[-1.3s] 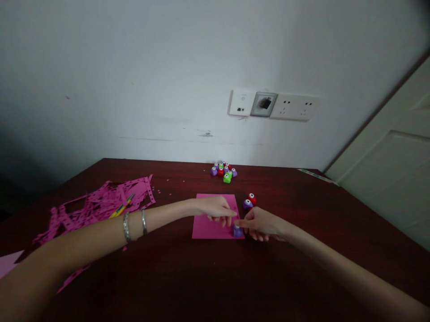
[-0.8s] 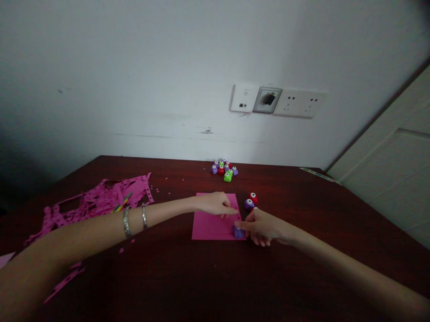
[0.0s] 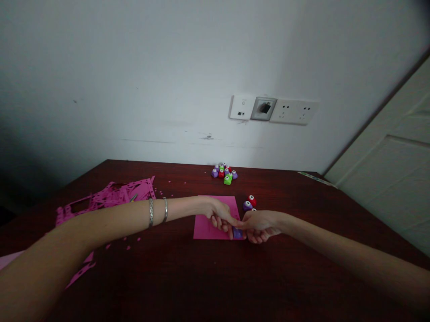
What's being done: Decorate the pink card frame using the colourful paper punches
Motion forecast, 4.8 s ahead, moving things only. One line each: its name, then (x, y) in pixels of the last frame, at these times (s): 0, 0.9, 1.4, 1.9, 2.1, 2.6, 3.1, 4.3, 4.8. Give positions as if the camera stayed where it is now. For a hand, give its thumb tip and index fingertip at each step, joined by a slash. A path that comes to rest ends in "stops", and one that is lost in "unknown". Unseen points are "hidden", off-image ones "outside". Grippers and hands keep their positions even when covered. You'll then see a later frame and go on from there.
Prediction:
purple paper punch: (238, 233) (237, 235) (237, 231) (236, 230) (245, 233) (279, 222) stops
left hand: (247, 228)/(228, 237) (225, 213)/(219, 209) (217, 232)/(228, 221) (213, 227)/(223, 216) (211, 223)/(221, 213) (210, 224)/(221, 214) (210, 220)/(221, 211) (216, 178)/(211, 176) (216, 175)/(212, 174)
right hand: (233, 226)/(246, 240) (236, 222)/(249, 240) (233, 233)/(243, 239) (233, 233)/(243, 239) (242, 235)/(252, 243) (276, 224)/(285, 233) (274, 224)/(285, 232) (283, 221)/(291, 231) (288, 219)/(293, 230)

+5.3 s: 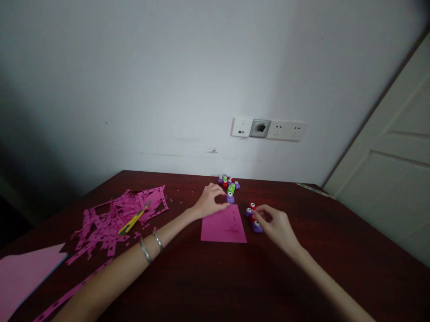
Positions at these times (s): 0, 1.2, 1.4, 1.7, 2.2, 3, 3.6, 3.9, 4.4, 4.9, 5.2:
purple paper punch: (230, 199) (236, 206) (240, 222) (239, 231) (239, 230) (239, 229) (243, 225) (243, 225) (243, 226) (238, 228) (236, 228)
small pink card: (224, 222) (224, 222) (224, 222) (224, 222) (224, 222) (223, 220) (224, 213) (225, 214) (225, 215) (225, 217) (226, 220)
left hand: (229, 204)/(227, 198) (222, 207)/(225, 202) (214, 207)/(215, 207) (215, 216)/(213, 208) (216, 216)/(213, 211) (215, 214)/(215, 210) (215, 206)/(216, 207) (215, 207)/(216, 208) (216, 208)/(217, 209) (218, 209)/(217, 210) (219, 210)/(219, 211)
right hand: (254, 211)/(254, 215) (235, 207)/(240, 216) (239, 222)/(244, 233) (238, 233)/(242, 243) (240, 233)/(241, 239) (239, 233)/(241, 239) (242, 228)/(244, 237) (242, 229)/(244, 236) (242, 229)/(244, 236) (239, 230)/(241, 239) (236, 230)/(240, 241)

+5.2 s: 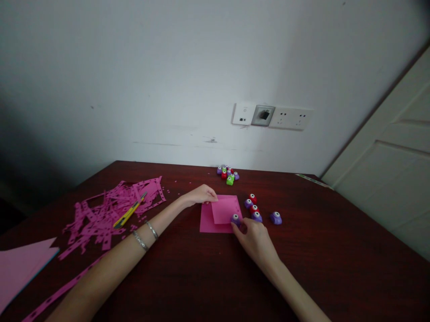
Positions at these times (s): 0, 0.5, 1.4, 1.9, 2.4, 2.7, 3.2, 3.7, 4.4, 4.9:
left hand: (218, 202)/(218, 203) (219, 202)/(218, 204) (219, 203)/(219, 204) (222, 195)/(221, 198) (234, 208)/(225, 217) (239, 218)/(227, 225) (238, 220)/(225, 223) (238, 221)/(225, 223) (224, 209)/(222, 207) (225, 212)/(221, 209)
right hand: (236, 222)/(240, 233) (233, 229)/(239, 232) (234, 229)/(238, 232) (239, 215)/(245, 224) (229, 216)/(245, 227) (231, 220)/(241, 226) (231, 221)/(237, 225) (231, 221)/(238, 222) (230, 221)/(246, 231) (229, 221)/(237, 229)

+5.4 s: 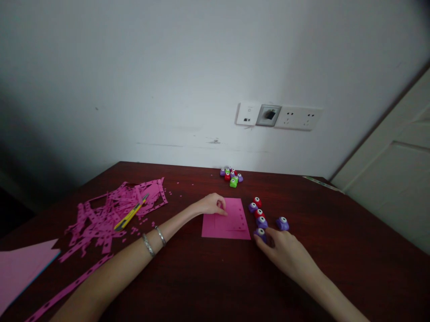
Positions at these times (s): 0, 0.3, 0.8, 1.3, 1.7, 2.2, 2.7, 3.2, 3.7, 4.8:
purple paper punch: (260, 235) (277, 235) stops
green paper punch: (233, 182) (233, 182) (233, 182) (233, 182) (233, 182) (233, 182) (234, 182) (231, 181) (223, 201) (223, 209)
left hand: (228, 216)/(224, 212) (228, 216)/(224, 212) (228, 216)/(225, 212) (228, 216)/(223, 212) (228, 213)/(223, 211) (233, 186)/(230, 183) (233, 187)/(232, 184) (229, 185)/(228, 181) (219, 205)/(222, 200) (218, 212)/(224, 207)
right hand: (258, 236)/(266, 247) (275, 236)/(283, 248) (273, 237)/(284, 243) (248, 232)/(245, 233) (248, 232)/(243, 227) (248, 231)/(243, 228) (248, 231)/(243, 228) (248, 231)/(244, 229) (248, 231)/(244, 229) (225, 215)/(229, 218)

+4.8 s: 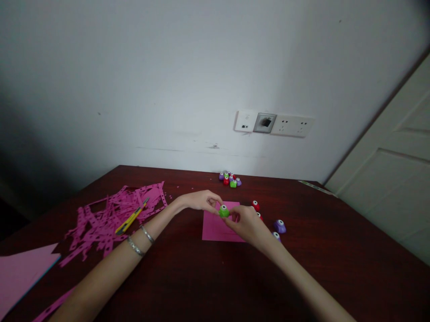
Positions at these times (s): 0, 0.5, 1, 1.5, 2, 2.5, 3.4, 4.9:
green paper punch: (224, 212) (231, 218) (236, 233) (238, 231) (238, 232) (237, 232) (238, 232) (240, 229)
small pink card: (224, 225) (224, 225) (224, 225) (224, 225) (224, 225) (224, 225) (226, 219) (228, 213)
left hand: (219, 215)/(224, 210) (221, 208)/(223, 206) (218, 217)/(214, 208) (217, 216)/(214, 211) (217, 216)/(214, 211) (219, 215)/(217, 210) (218, 216)/(218, 210) (220, 205)/(220, 207)
right hand: (226, 217)/(229, 221) (232, 222)/(238, 230) (238, 238)/(243, 247) (240, 238)/(243, 245) (239, 237)/(243, 246) (239, 237)/(243, 246) (239, 237)/(242, 246) (240, 234)/(243, 241)

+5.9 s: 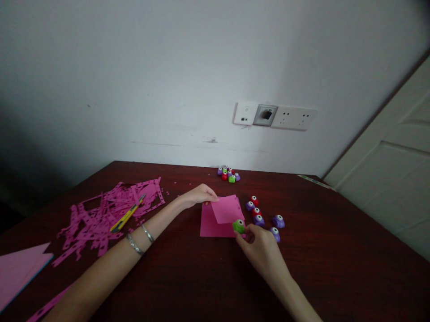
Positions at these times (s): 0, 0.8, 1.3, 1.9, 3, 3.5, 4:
green paper punch: (239, 226) (237, 228) (236, 229) (233, 229) (232, 230) stops
small pink card: (227, 210) (228, 215) (228, 218) stops
left hand: (219, 201)/(219, 204) (223, 206)/(221, 208) (223, 209)/(222, 210) (222, 210)/(221, 212) (223, 224)/(224, 214) stops
right hand: (238, 231)/(244, 241) (238, 232)/(241, 240) (237, 233)/(242, 242) (234, 234)/(239, 241) (235, 237)/(232, 234) (236, 238)/(234, 235) (235, 237)/(230, 233)

